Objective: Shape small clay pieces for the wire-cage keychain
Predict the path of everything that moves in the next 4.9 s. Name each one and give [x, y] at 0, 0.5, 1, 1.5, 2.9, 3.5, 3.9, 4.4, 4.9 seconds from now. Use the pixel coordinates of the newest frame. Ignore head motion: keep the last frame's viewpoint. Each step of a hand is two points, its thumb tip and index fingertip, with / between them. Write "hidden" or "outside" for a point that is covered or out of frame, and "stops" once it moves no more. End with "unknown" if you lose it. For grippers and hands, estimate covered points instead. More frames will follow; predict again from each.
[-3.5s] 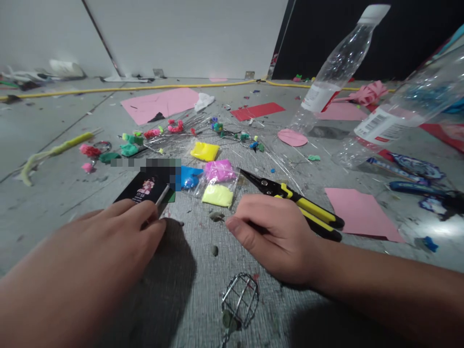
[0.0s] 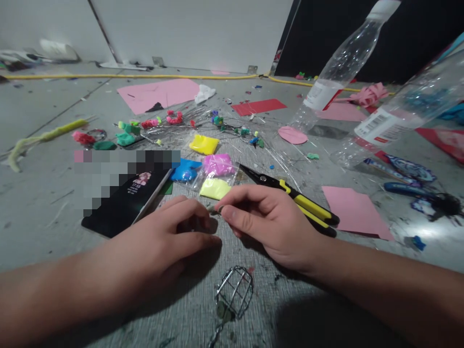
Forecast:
gray-green rolled clay bud: hidden [203, 250] [204, 256] [203, 277] hidden [204, 239] [205, 243] [204, 230] [210, 249]
small gray-green clay petal: [215, 210] [232, 235] [219, 270] [215, 305] [223, 268] [222, 263] [225, 256] [227, 256] [223, 257]
left hand: [201, 240]/[220, 246] [209, 249]/[217, 253] [207, 260]/[214, 258] [213, 305]/[203, 276] [213, 233]/[210, 245] [210, 227]/[205, 249] [217, 258]/[213, 256] [209, 237]/[214, 237] [211, 259]/[204, 267]
right hand: [211, 214]/[218, 211] [219, 244]/[235, 256] [216, 286]/[223, 290] [215, 343]/[208, 317] [224, 282]/[203, 266] [223, 278]/[198, 267] [226, 264]/[203, 249] [228, 268]/[206, 237] [219, 263]/[229, 276]

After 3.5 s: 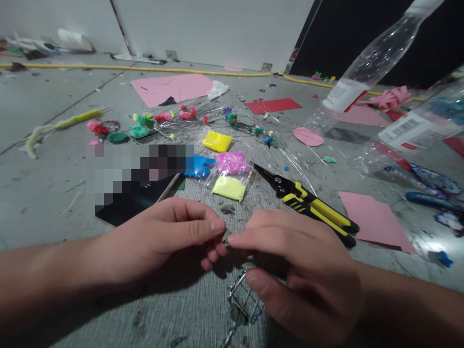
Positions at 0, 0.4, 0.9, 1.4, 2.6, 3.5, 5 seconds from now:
gray-green rolled clay bud: [226, 237] [226, 241] [224, 228] [229, 248] [231, 263] [233, 269] [234, 267]
small gray-green clay petal: [248, 265] [250, 257] [252, 258] [244, 258] [238, 271] [237, 276] hidden
left hand: [231, 225]/[226, 247] [238, 258]/[232, 256] [227, 235]/[233, 236] [229, 258]/[222, 266] [234, 273]/[227, 282] [234, 278]/[231, 284] [223, 283]/[258, 272]
right hand: [246, 279]/[225, 267] [249, 266]/[227, 248] [251, 270]/[229, 236] [240, 264]/[250, 278] [237, 280]/[252, 291] [239, 305]/[257, 306] [233, 280]/[253, 286]

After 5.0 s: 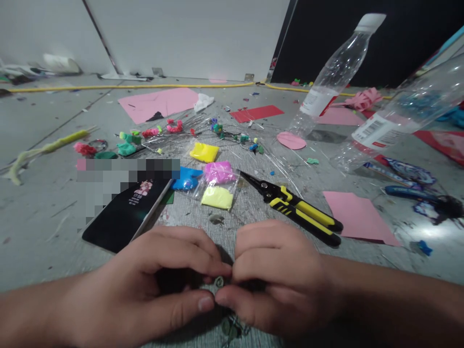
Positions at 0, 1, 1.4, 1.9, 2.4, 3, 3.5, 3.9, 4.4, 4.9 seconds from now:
gray-green rolled clay bud: [219, 282] [219, 268] [212, 255] [204, 239] [218, 269] stops
small gray-green clay petal: [215, 220] [214, 222] [214, 223] [215, 224] [215, 226] [217, 229] [217, 235] [216, 240] [218, 263] [216, 239]
left hand: [211, 299]/[240, 285] [216, 267]/[218, 261] [212, 249]/[223, 252] [215, 244]/[198, 257] [208, 231]/[216, 225] [203, 233]/[222, 234] [194, 226]/[210, 227] [216, 245]/[218, 251] [216, 245]/[214, 262] [216, 237]/[209, 256]
right hand: [216, 296]/[240, 299] [216, 224]/[216, 228] [219, 256]/[210, 252] [222, 226]/[220, 234] [222, 229]/[213, 236] [218, 230]/[218, 235] [217, 233]/[223, 239] [221, 243]/[218, 247] [221, 270]/[217, 274] [223, 244]/[215, 249]

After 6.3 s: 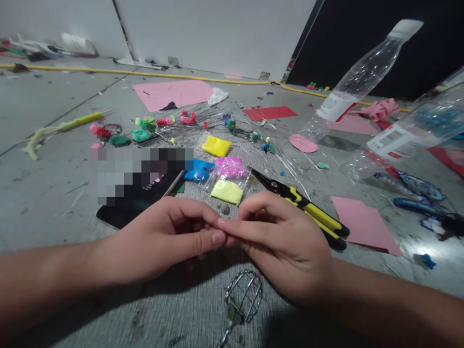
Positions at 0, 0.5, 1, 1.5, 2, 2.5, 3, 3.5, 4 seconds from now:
small gray-green clay petal: hidden hidden [232, 213] [229, 217] [223, 227] [230, 211] hidden hidden hidden
left hand: [231, 237]/[225, 248] [228, 235]/[218, 249] [226, 222]/[208, 233] [232, 230]/[218, 241] [230, 226]/[218, 237] [229, 226]/[212, 237] [231, 223]/[211, 236] [233, 224]/[226, 223] [231, 230]/[202, 238]
right hand: [233, 233]/[215, 231] [233, 234]/[223, 235] [238, 214]/[234, 214] [235, 214]/[223, 217] [224, 233]/[215, 229] [233, 215]/[225, 210] [235, 210]/[222, 210] [237, 208]/[221, 202] [233, 213]/[232, 220]

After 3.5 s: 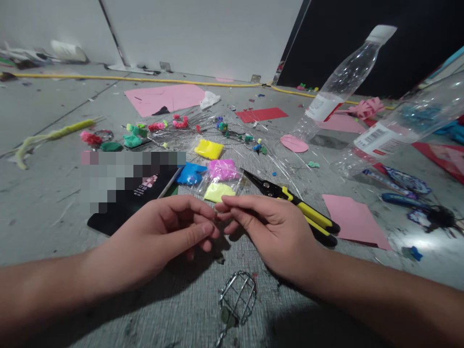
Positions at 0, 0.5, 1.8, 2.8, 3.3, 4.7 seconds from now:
gray-green rolled clay bud: [220, 259] [220, 259] hidden hidden hidden [208, 216]
small gray-green clay petal: hidden hidden hidden [220, 223] [226, 220] [217, 205]
left hand: [224, 227]/[218, 226] [222, 233]/[193, 243] [221, 248]/[215, 257] [214, 233]/[219, 243] unknown
right hand: [228, 211]/[212, 205] [224, 216]/[224, 223] [214, 249]/[208, 251] [215, 225]/[225, 234] [217, 227]/[219, 227] [232, 277]/[220, 204]

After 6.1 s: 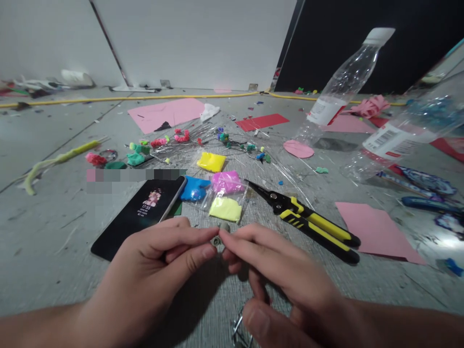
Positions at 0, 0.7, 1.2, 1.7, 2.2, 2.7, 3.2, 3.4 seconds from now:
gray-green rolled clay bud: [217, 243] [228, 269] stops
small gray-green clay petal: [226, 229] [226, 229] [226, 229] [226, 229] [226, 229] [226, 227] [222, 241] [225, 241]
left hand: [214, 241]/[229, 249] [224, 267]/[234, 278] [188, 222]/[225, 221] unknown
right hand: [239, 326]/[220, 224] [241, 253]/[227, 241] [234, 264]/[220, 252] [227, 282]/[216, 285] [244, 232]/[234, 242] [228, 227]/[221, 233] [228, 245]/[225, 253] [233, 237]/[229, 247]

